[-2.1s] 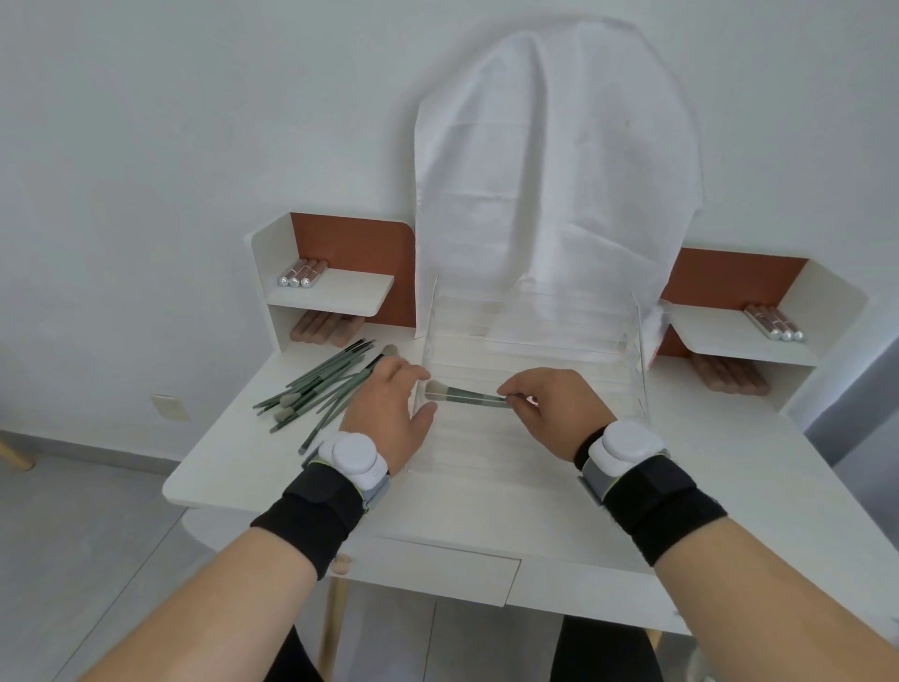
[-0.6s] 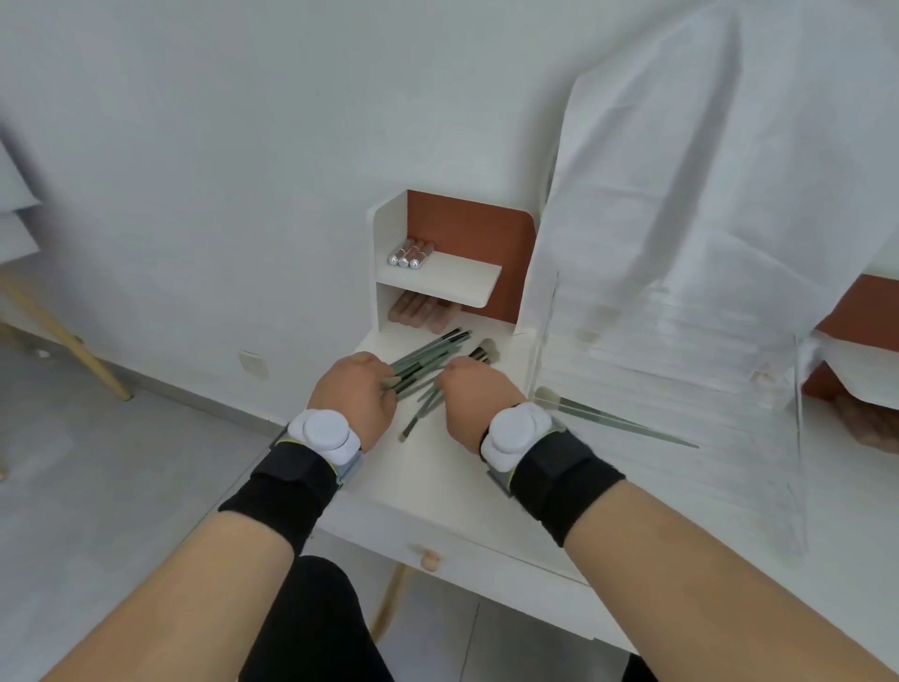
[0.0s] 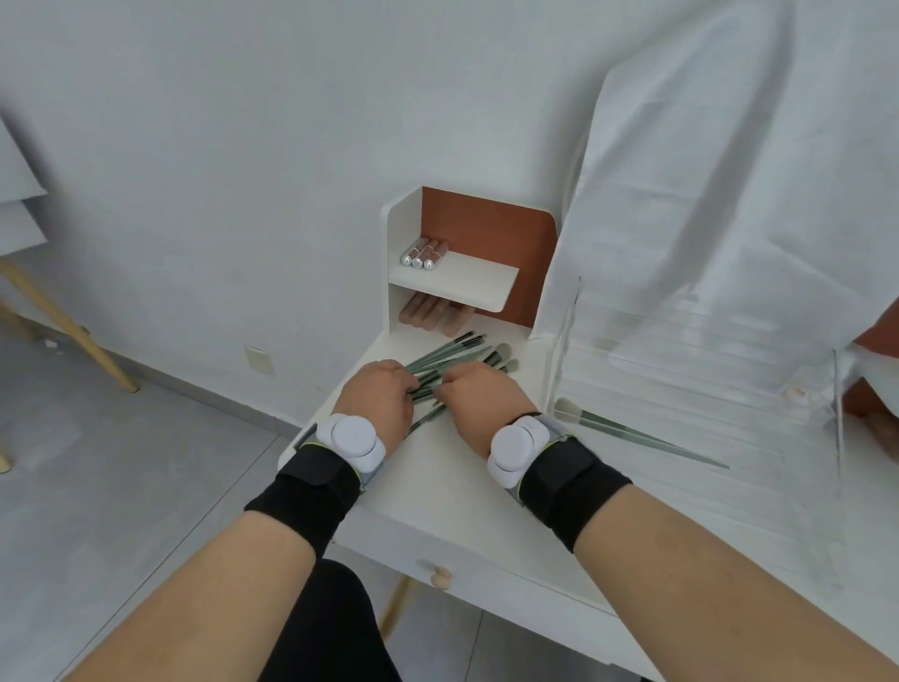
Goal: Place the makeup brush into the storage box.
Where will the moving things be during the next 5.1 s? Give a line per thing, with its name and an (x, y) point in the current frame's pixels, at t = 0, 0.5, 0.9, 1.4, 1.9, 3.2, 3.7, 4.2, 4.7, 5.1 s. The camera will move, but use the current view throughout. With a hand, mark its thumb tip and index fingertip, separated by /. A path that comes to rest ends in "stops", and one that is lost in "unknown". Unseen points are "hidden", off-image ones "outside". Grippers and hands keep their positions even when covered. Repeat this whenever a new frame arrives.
large green makeup brush: (433, 382) (489, 369) (627, 343) (727, 410) (723, 446) hidden (721, 456) stops
slim green makeup brush: hidden hidden hidden hidden hidden hidden hidden (446, 389) (447, 379) (558, 391)
left hand: (398, 397)/(410, 400) (474, 361)/(494, 390) (624, 374)/(633, 355) (737, 410)/(735, 415) (657, 432)/(658, 411) (550, 405)/(558, 384) (398, 397)/(404, 385) (401, 396)/(412, 390) (430, 386)/(433, 395) (528, 394)/(538, 391)
right hand: (455, 393)/(445, 397) (521, 383)/(489, 361) (652, 328)/(635, 309) (790, 426)/(770, 401) (779, 468)/(763, 448) (651, 414)/(637, 414) (492, 394)/(476, 393) (481, 386)/(479, 394) (478, 382)/(461, 381) (601, 396)/(584, 382)

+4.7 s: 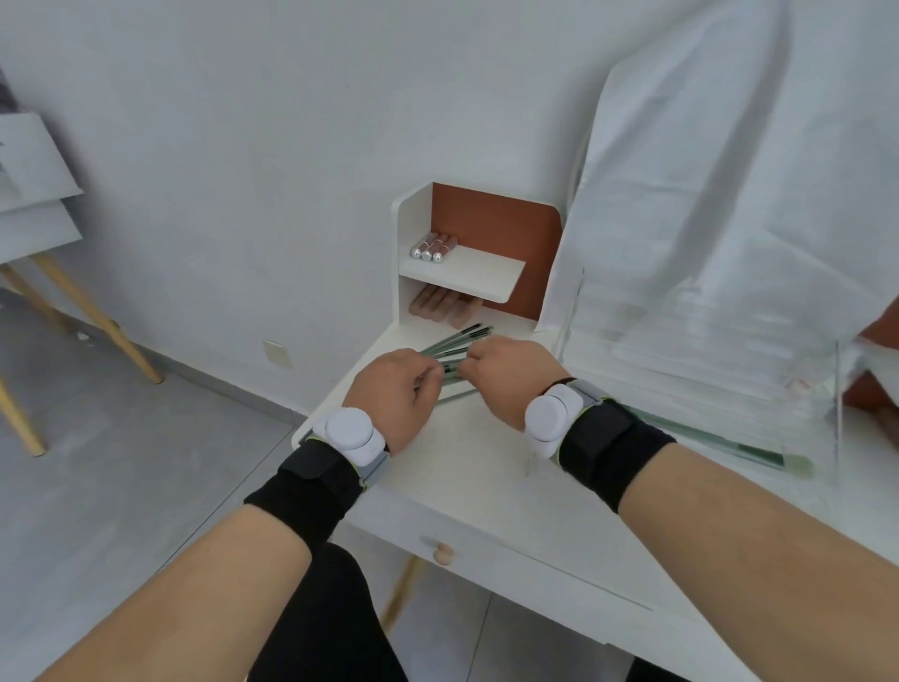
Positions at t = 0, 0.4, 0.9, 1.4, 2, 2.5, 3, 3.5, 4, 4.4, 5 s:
slim green makeup brush: (452, 366) (571, 382) (763, 489) (761, 490) hidden hidden hidden hidden (744, 490) stops
green makeup brush with small pale head: hidden hidden hidden hidden hidden hidden (449, 362) (549, 364) (632, 436) (625, 450) (625, 450)
left hand: (436, 371)/(439, 379) (528, 378)/(539, 376) (684, 458)/(684, 460) (680, 461)/(676, 450) (534, 390)/(543, 387) (428, 378)/(427, 385) (434, 375)/(438, 370) (526, 363)/(521, 368) (593, 424)/(596, 424) (544, 404)/(544, 395) (409, 373)/(415, 371)
right hand: (482, 369)/(466, 368) (599, 380)/(583, 368) (783, 492)/(755, 475) (781, 490)/(751, 477) (632, 393)/(618, 378) (487, 368)/(479, 373) (486, 355)/(477, 363) (592, 366)/(585, 367) (691, 454)/(679, 446) (635, 414)/(626, 414) (469, 370)/(455, 363)

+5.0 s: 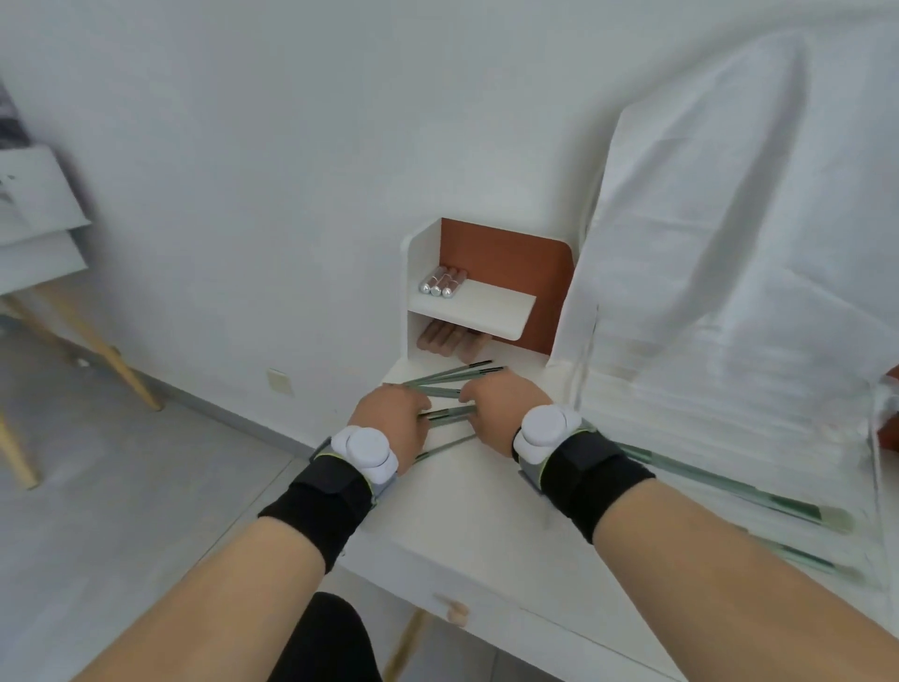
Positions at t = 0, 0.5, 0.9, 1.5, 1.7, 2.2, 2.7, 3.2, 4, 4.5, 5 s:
green makeup brush with angled head: (448, 413) (453, 397) (578, 411) (716, 512) (733, 531) stops
thin green makeup brush: (451, 425) (451, 425) (451, 425) (451, 425) (451, 425) (442, 425) (432, 425) (471, 417) (645, 532) (626, 540) hidden
long thin green makeup brush: (447, 446) (447, 446) (447, 446) (447, 446) (447, 446) (451, 449) (456, 452) (505, 453) (765, 616) outside outside
left hand: (420, 414)/(425, 410) (423, 399)/(437, 393) (548, 415)/(556, 412) (681, 491)/(678, 490) (678, 495)/(671, 484) (492, 419)/(492, 404) (405, 419)/(410, 435) (449, 417)/(459, 421) (618, 506)/(634, 512) (591, 482)/(611, 478) (432, 390)/(446, 377)
right hand: (482, 411)/(467, 403) (491, 400)/(479, 406) (623, 415)/(605, 415) (771, 528)/(748, 520) (756, 522)/(743, 516) (572, 429)/(561, 425) (476, 432)/(458, 428) (515, 442)/(507, 438) (712, 567)/(682, 555) (664, 526)/(646, 520) (495, 391)/(487, 394)

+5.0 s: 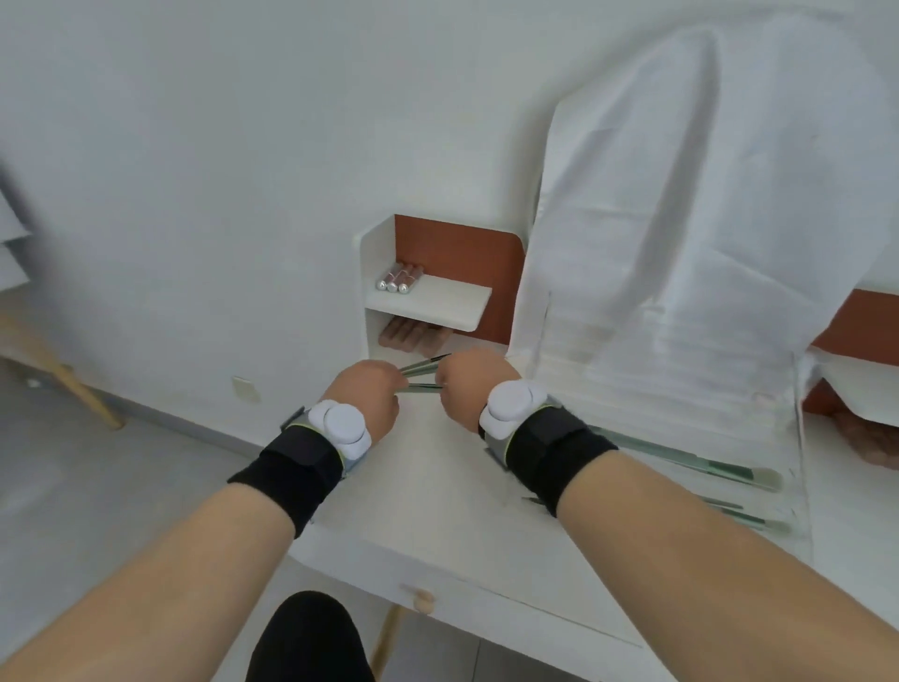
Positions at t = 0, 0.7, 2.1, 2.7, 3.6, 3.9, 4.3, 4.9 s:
slender green makeup brush: (420, 388) (424, 390) (757, 548) (652, 532) hidden hidden hidden hidden
fine green makeup brush: hidden (412, 396) (412, 396) (412, 396) (412, 396) (412, 396) (394, 410) (548, 468)
fine green makeup brush: hidden hidden (415, 374) (415, 374) (415, 374) (415, 373) (425, 395) (575, 425)
left hand: (392, 386)/(407, 373) (387, 399)/(409, 390) (662, 534)/(697, 546) (642, 508)/(654, 503) (370, 399)/(391, 392) (372, 400)/(397, 387) (354, 420)/(379, 397) (510, 467)/(547, 463)
right hand: (453, 383)/(447, 387) (456, 385)/(452, 395) (832, 573)/(803, 560) (760, 539)/(735, 531) (440, 373)/(433, 378) (440, 370)/(435, 375) (440, 387)/(438, 390) (606, 445)/(598, 442)

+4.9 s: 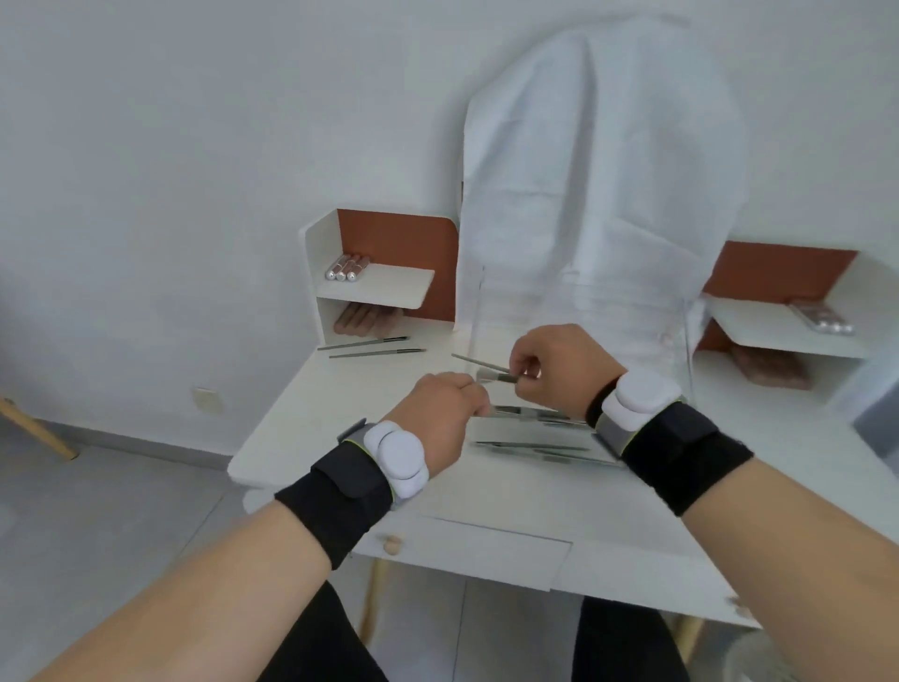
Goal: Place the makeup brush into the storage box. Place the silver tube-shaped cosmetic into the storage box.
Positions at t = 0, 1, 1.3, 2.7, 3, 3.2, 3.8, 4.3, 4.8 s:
fine green makeup brush: (485, 409) (539, 448) hidden hidden hidden hidden hidden hidden hidden
fine green makeup brush: (503, 370) (564, 456) hidden hidden hidden hidden hidden hidden hidden
thin green dark-tipped brush: (364, 343) (364, 343) (364, 343) (408, 355) (523, 397) (539, 426) (557, 446) hidden hidden
thin green dark-tipped brush: (378, 353) (378, 353) (378, 353) (473, 364) (602, 429) (611, 454) (604, 454) hidden hidden
left hand: (454, 414)/(485, 407) (460, 399)/(475, 395) (383, 353)/(395, 344) (372, 369)/(391, 355) (477, 394)/(500, 389) (499, 417)/(524, 413) (506, 421)/(518, 392) (499, 436)/(466, 397) (395, 337)/(385, 311)
right hand: (530, 383)/(524, 382) (553, 392)/(538, 393) (450, 343)/(444, 347) (518, 357)/(516, 365) (645, 438)/(631, 437) (669, 458)/(650, 458) (688, 427)/(685, 416) (673, 458)/(678, 441) (550, 313)/(562, 285)

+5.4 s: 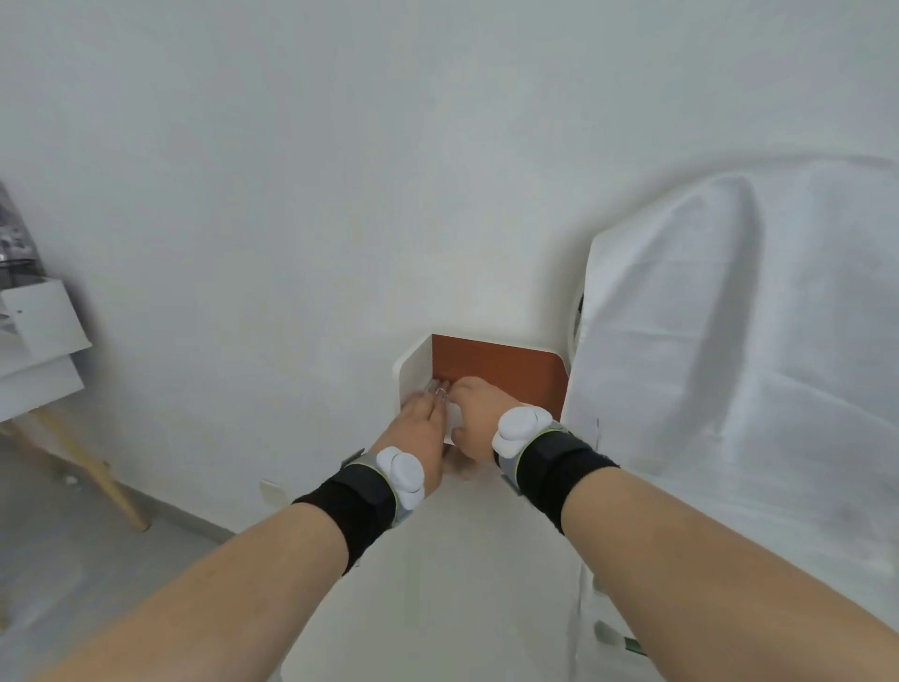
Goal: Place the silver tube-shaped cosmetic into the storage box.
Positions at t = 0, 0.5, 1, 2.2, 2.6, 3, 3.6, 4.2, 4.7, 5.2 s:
silver-capped cosmetic tube: hidden hidden hidden (612, 484) (620, 502) (615, 499) (615, 499) hidden hidden hidden
silver-capped cosmetic tube: (459, 401) (465, 398) (482, 441) (749, 530) (737, 540) (735, 545) hidden hidden hidden (776, 562)
silver-capped cosmetic tube: (439, 398) (439, 398) (439, 398) (439, 398) (439, 398) (479, 431) (541, 481) (533, 473) (578, 466) (824, 547)
left hand: (441, 442)/(441, 382) (465, 443)/(464, 399) (469, 431)/(459, 425) (616, 491)/(625, 482) (612, 498)/(625, 502) (607, 496)/(618, 483) (544, 508)/(548, 485) (524, 493)/(529, 486) (563, 474)/(579, 479) (762, 541)/(770, 526)
right hand: (460, 427)/(453, 402) (467, 452)/(475, 428) (481, 445)/(485, 434) (748, 536)/(748, 532) (749, 536)/(730, 539) (740, 533)/(727, 534) (628, 499)/(619, 501) (611, 480)/(603, 484) (623, 498)/(605, 466) (867, 567)/(844, 560)

